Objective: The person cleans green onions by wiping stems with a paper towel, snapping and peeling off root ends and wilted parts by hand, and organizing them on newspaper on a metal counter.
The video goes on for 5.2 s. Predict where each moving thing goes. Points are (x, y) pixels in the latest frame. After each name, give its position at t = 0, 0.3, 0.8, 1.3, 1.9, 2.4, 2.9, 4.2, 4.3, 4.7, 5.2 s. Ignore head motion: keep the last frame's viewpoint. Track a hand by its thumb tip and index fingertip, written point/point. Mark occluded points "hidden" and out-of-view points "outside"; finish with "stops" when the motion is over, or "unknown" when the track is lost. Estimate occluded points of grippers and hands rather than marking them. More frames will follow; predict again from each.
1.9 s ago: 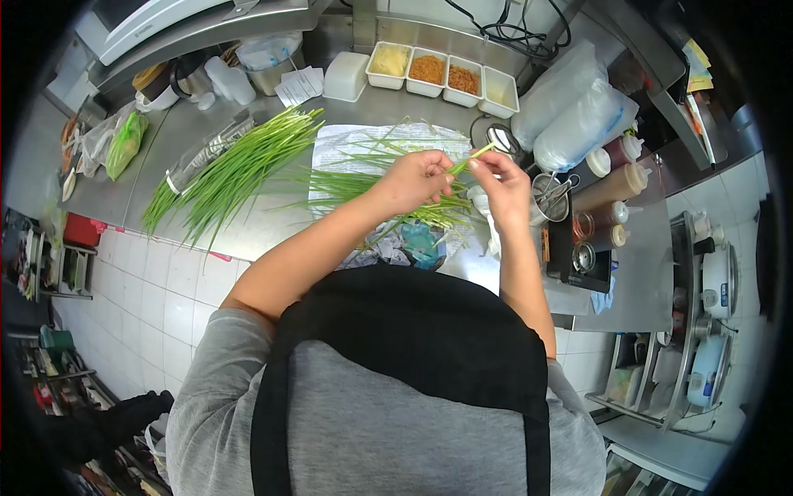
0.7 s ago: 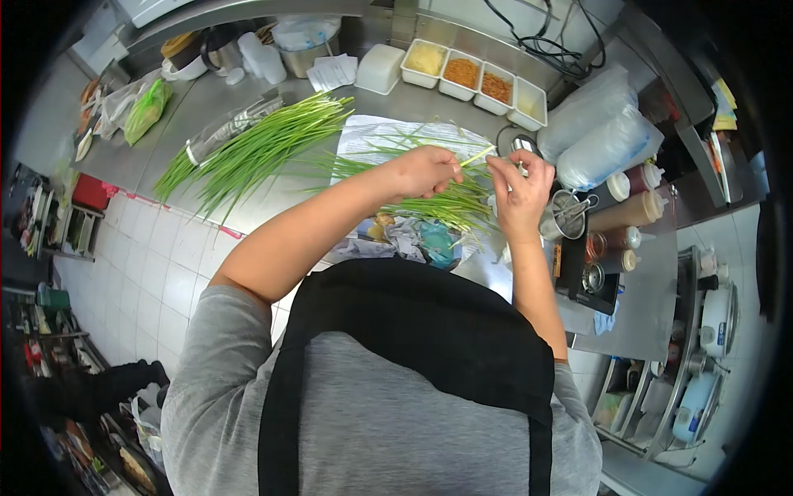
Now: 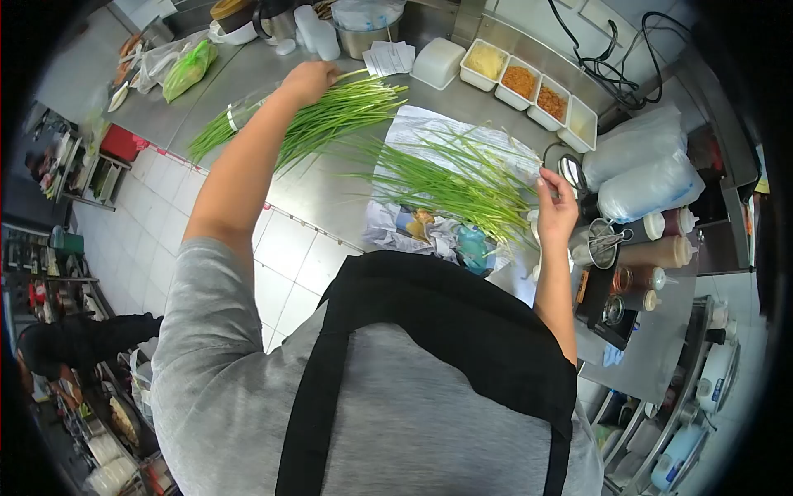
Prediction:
green onion stalk: hidden hidden hidden hidden hidden hidden hidden hidden (465, 196) (482, 173) (506, 170)
left hand: (332, 75)/(332, 71) (322, 97)/(328, 93) (327, 101)/(327, 95) (328, 103)/(329, 93) (327, 91)/(326, 89) (446, 98)/(444, 90) (467, 214)/(480, 197) (485, 214)/(488, 207) (489, 213)/(490, 205) (503, 187)/(503, 180) (533, 180)/(531, 174)
right hand: (539, 183)/(542, 173) (548, 203)/(551, 195) (549, 215)/(551, 208) (549, 219)/(551, 211) (552, 219)/(553, 212) (556, 216)/(560, 210) (525, 226)/(525, 217) (533, 216)/(536, 209) (538, 224)/(542, 216) (545, 208)/(547, 197) (563, 187)/(559, 183)

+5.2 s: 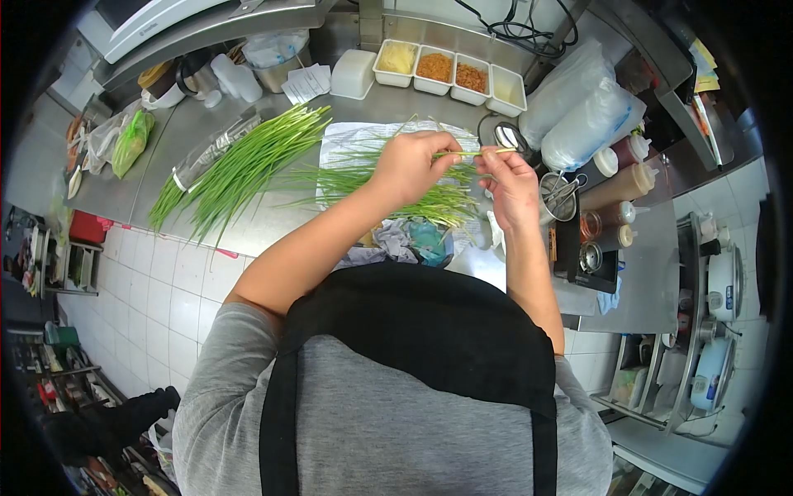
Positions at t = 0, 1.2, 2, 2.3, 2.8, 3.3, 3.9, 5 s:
green onion stalk: (428, 155) (415, 164) (418, 172) (401, 167) (399, 166) (361, 157) (160, 109) hidden
left hand: (456, 157)/(453, 151) (447, 165)/(446, 161) (444, 160)/(442, 164) (434, 158)/(434, 164) (437, 161)/(436, 174) (421, 142)/(421, 153) outside (419, 171)/(420, 165)
right hand: (489, 153)/(485, 151) (461, 161)/(460, 160) (468, 161)/(467, 161) (481, 168)/(482, 152) (464, 163)/(467, 156) (483, 140)/(484, 130) (483, 164)/(478, 163) (458, 177)/(460, 170)

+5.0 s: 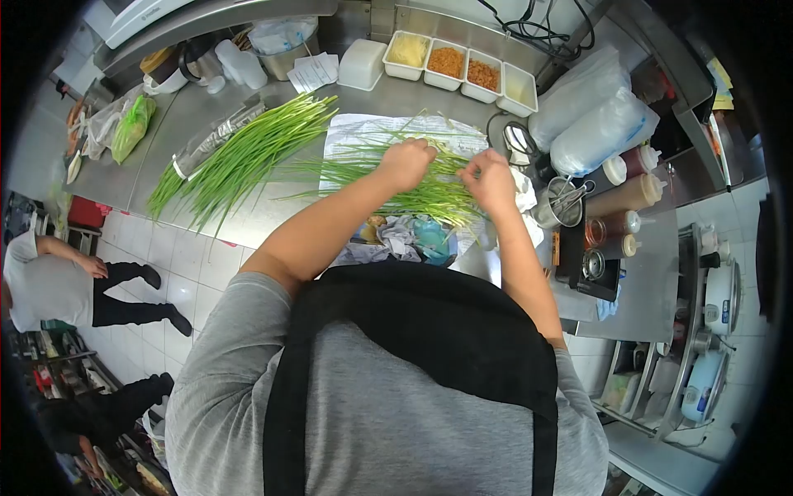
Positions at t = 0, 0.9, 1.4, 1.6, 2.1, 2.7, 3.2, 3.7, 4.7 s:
green onion stalk: (394, 167) (428, 115) (401, 154) (354, 133) (254, 129) hidden hidden hidden hidden
green onion stalk: hidden hidden hidden hidden (416, 160) (439, 121) (412, 123) (272, 130) hidden
left hand: (426, 168)/(427, 161) (367, 74)/(369, 53) (415, 163)/(413, 170) (335, 135)/(334, 132) (279, 108)/(278, 91) (489, 125)/(499, 104) (467, 127)/(468, 135) (320, 112)/(312, 110) (401, 210)/(420, 179)
right hand: (466, 176)/(469, 169) (542, 140)/(546, 134) (489, 140)/(490, 135) (471, 140)/(467, 137) (489, 169)/(489, 167) (528, 129)/(527, 124) (518, 128)/(507, 129) (501, 155)/(498, 149) (470, 206)/(474, 191)

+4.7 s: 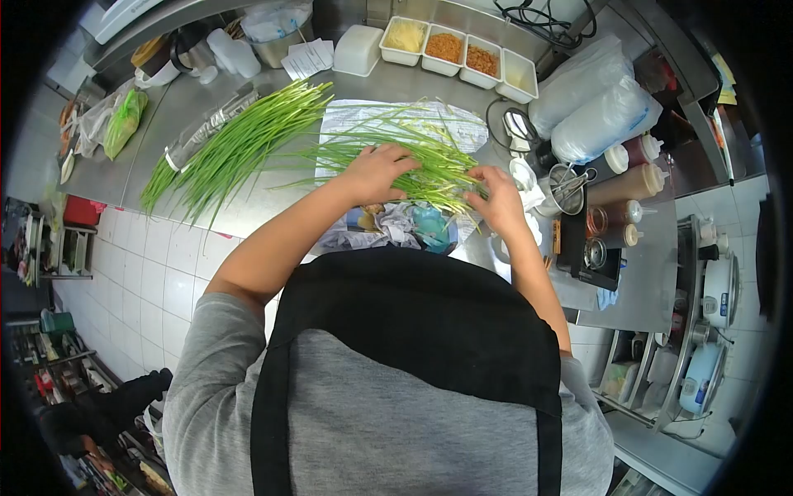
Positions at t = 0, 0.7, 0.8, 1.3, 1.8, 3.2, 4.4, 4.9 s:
green onion stalk: hidden hidden (404, 171) (443, 141) (457, 125) (391, 137) (365, 167) (376, 171)
left hand: (400, 197)/(419, 165) (390, 195)/(402, 161) (387, 195)/(397, 163) (393, 141)/(393, 109) (502, 115)/(502, 113) (437, 147)/(430, 142) (404, 164)/(400, 169) (360, 148)/(370, 128)
right hand: (471, 192)/(475, 177) (470, 184)/(471, 179) (467, 184)/(469, 177) (531, 132)/(534, 125) (562, 91)/(565, 80) (458, 136)/(461, 132) (447, 129)/(443, 126) (448, 140)/(446, 136)

